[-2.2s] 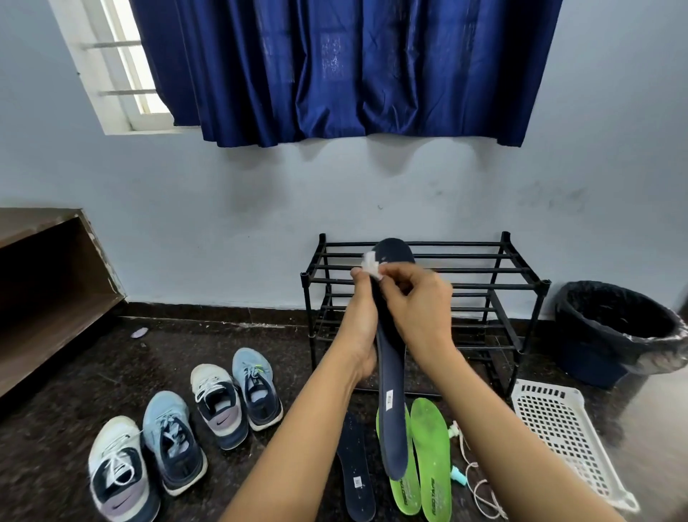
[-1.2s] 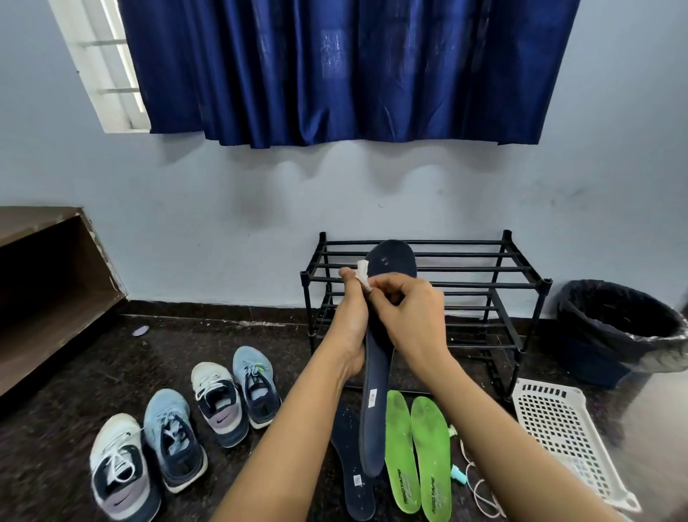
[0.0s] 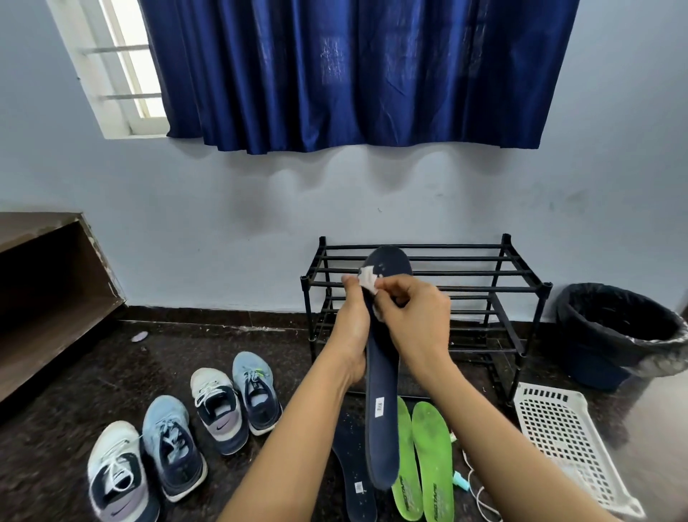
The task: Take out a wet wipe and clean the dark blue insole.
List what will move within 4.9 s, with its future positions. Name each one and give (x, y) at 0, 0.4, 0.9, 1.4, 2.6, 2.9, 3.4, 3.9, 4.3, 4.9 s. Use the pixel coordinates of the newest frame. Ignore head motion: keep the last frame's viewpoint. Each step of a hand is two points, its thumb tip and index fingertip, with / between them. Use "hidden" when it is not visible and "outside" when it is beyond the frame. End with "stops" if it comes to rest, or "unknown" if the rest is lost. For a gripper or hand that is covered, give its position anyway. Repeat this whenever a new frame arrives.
dark blue insole: (382, 366) (388, 375) (384, 371) (382, 368) (381, 367) (388, 375) (384, 375) (382, 377) (396, 380) (383, 380)
white wet wipe: (368, 279) (379, 272) (374, 273) (367, 272) (367, 267) (393, 252) (379, 265) (364, 274) (385, 264) (365, 277)
left hand: (352, 271)/(398, 294) (359, 277)/(404, 301) (354, 274)/(400, 295) (356, 272)/(403, 292) (363, 275)/(403, 291) (377, 281)/(406, 290) (373, 285)/(407, 301) (374, 285)/(410, 305) (377, 282)/(412, 301) (364, 275)/(397, 292)
right hand: (379, 293)/(373, 284) (391, 282)/(385, 277) (385, 287)/(377, 279) (379, 289)/(373, 282) (373, 282)/(368, 279) (399, 265)/(395, 263) (391, 279)/(383, 273) (380, 286)/(369, 277) (398, 278)/(390, 271) (383, 287)/(375, 281)

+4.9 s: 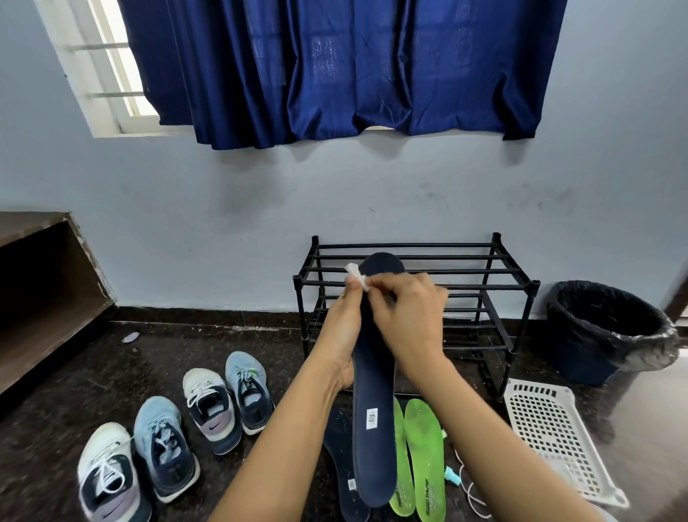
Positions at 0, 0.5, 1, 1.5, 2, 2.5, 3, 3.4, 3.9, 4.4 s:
dark blue insole: (374, 377) (378, 376) (373, 376) (370, 372) (367, 378) (377, 383) (375, 386) (379, 390) (385, 394) (385, 394)
white wet wipe: (356, 276) (367, 269) (361, 285) (363, 285) (371, 288) (377, 275) (357, 278) (358, 278) (381, 259) (371, 273)
left hand: (355, 274)/(388, 290) (356, 276)/(391, 292) (350, 274)/(388, 293) (348, 269)/(383, 286) (349, 275)/(385, 293) (359, 274)/(395, 294) (351, 272)/(393, 299) (352, 276)/(396, 302) (368, 284)/(410, 310) (362, 282)/(403, 307)
right hand: (373, 285)/(366, 280) (383, 276)/(377, 270) (375, 292)/(369, 287) (378, 288)/(372, 285) (388, 290)/(382, 286) (390, 281)/(386, 275) (369, 289)/(363, 282) (373, 286)/(368, 280) (397, 268)/(390, 263) (385, 282)/(379, 276)

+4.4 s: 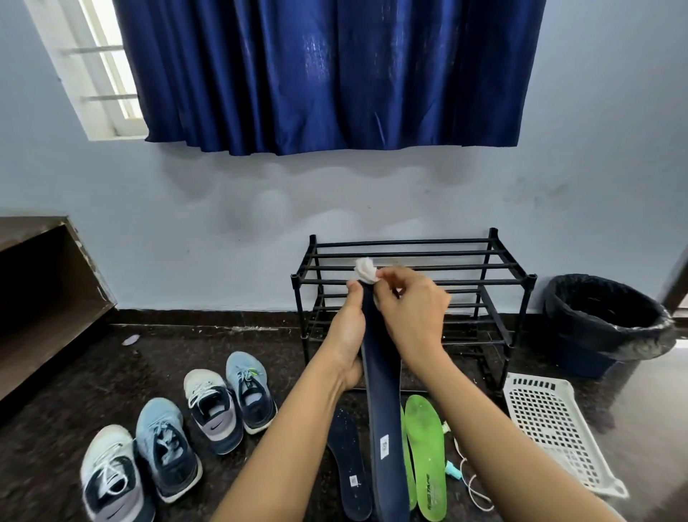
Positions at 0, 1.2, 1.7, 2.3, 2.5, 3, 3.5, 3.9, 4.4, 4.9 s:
dark blue insole: (383, 390) (380, 388) (372, 379) (379, 381) (384, 387) (381, 392) (382, 394) (386, 392) (377, 392) (379, 389)
white wet wipe: (367, 270) (384, 263) (355, 298) (355, 276) (371, 269) (354, 275) (374, 267) (370, 266) (349, 271) (362, 263)
left hand: (358, 280)/(399, 303) (353, 278)/(391, 300) (332, 268)/(378, 290) (341, 268)/(385, 291) (352, 276)/(397, 301) (355, 278)/(397, 306) (356, 280)/(398, 308) (352, 280)/(395, 306) stops
right hand: (380, 279)/(374, 272) (403, 271)/(397, 264) (374, 301)/(367, 297) (371, 288)/(366, 282) (385, 274)/(381, 270) (367, 289)/(360, 286) (389, 274)/(382, 268) (389, 272)/(383, 266) (363, 287)/(354, 283) (376, 274)/(370, 269)

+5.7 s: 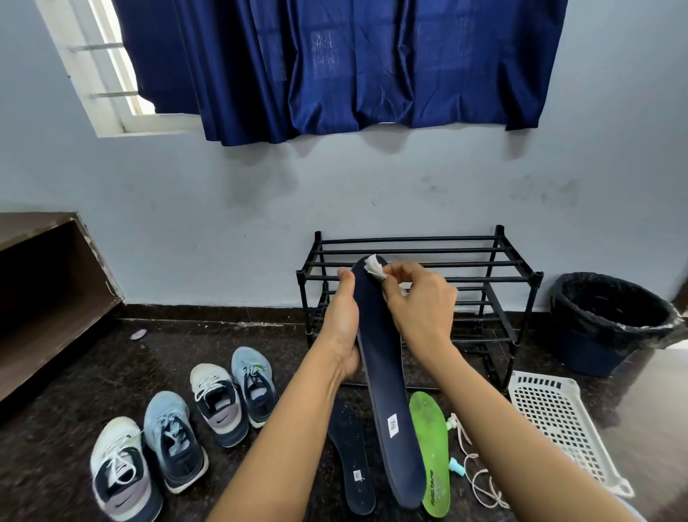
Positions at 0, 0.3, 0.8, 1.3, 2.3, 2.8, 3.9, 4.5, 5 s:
dark blue insole: (384, 377) (379, 381) (383, 368) (370, 366) (340, 345) (287, 370) (292, 481) stops
white wet wipe: (375, 267) (378, 272) (364, 290) (338, 296) (321, 262) (343, 300) (341, 469) (353, 465) (356, 454)
left hand: (349, 268)/(391, 288) (345, 270)/(389, 290) (333, 267)/(380, 285) (322, 261)/(372, 281) (291, 258)/(334, 267) (236, 311)/(273, 311) (264, 441)/(264, 438) (323, 452)/(319, 454) (360, 460)/(361, 461)
right hand: (389, 275)/(383, 270) (394, 279)/(386, 273) (382, 291)/(374, 287) (353, 306)/(344, 302) (338, 267)/(334, 264) (341, 302)/(338, 304) (339, 477)/(339, 474) (350, 461)/(352, 456) (354, 446)/(361, 446)

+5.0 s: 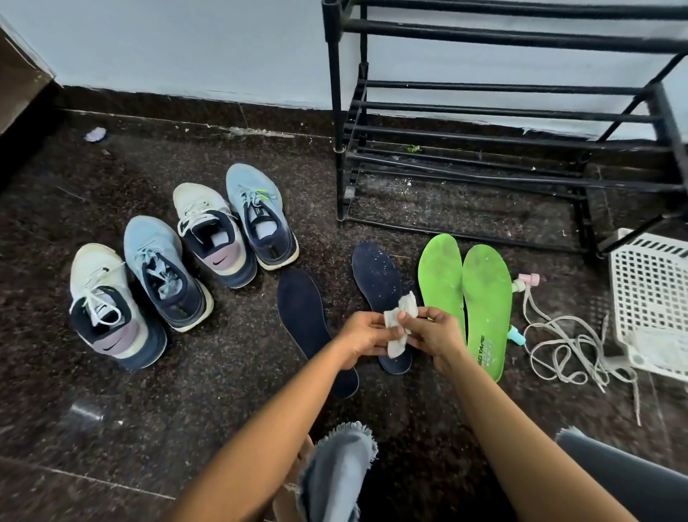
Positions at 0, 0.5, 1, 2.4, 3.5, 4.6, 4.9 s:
speckled dark blue insole: (383, 299) (383, 299) (383, 299) (383, 299) (384, 306) (383, 232) (453, 47)
white wet wipe: (399, 321) (393, 317) (392, 325) (378, 309) (414, 332) (445, 235) (576, 101)
left hand: (404, 329)/(403, 326) (382, 310)/(386, 308) (390, 314)/(387, 315) (384, 331)/(393, 304) (384, 328)/(358, 326) (395, 280)/(413, 239) (436, 60)/(518, 109)
right hand: (397, 313)/(407, 313) (406, 313)/(404, 313) (404, 327)/(411, 312) (393, 313)/(389, 298) (410, 340)/(420, 336) (446, 254)/(443, 233) (609, 121)/(559, 68)

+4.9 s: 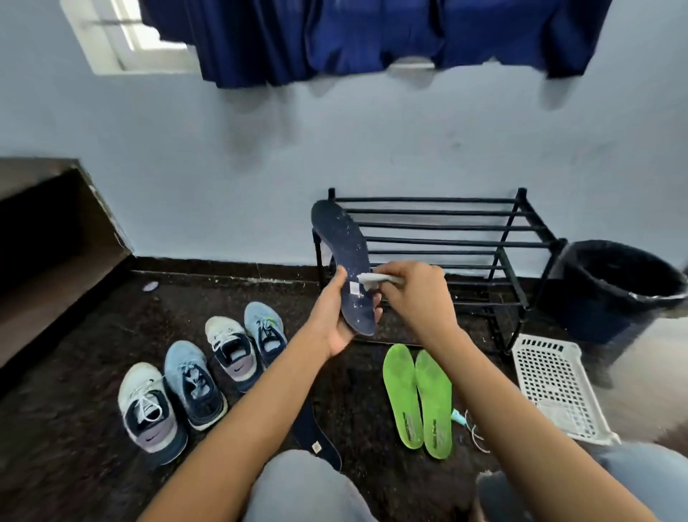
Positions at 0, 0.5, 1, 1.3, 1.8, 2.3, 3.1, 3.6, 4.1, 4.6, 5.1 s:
speckled dark blue insole: (350, 264) (383, 240) (387, 228) (395, 218) (392, 220) (383, 208) (381, 208) (372, 206) (368, 213) (376, 209) (363, 206)
white wet wipe: (376, 280) (416, 256) (387, 273) (392, 276) (383, 265) (386, 284) (385, 289) (385, 293) (382, 285) (393, 276) (399, 294)
left hand: (345, 268)/(372, 279) (368, 238)/(410, 248) (361, 230)/(412, 236) (363, 229)/(416, 237) (361, 231)/(416, 237) (354, 218)/(407, 225) (345, 222)/(406, 226) (339, 218)/(406, 220) (339, 218)/(401, 220) (346, 222)/(409, 221) (332, 222)/(388, 212)
right hand: (384, 284)/(371, 273) (431, 271)/(425, 248) (393, 281)/(386, 271) (390, 276)/(382, 265) (385, 268)/(375, 259) (384, 286)/(372, 281) (382, 292)/(369, 287) (381, 298)/(368, 295) (380, 288)/(368, 284) (391, 276)/(380, 275) (384, 296)/(377, 295)

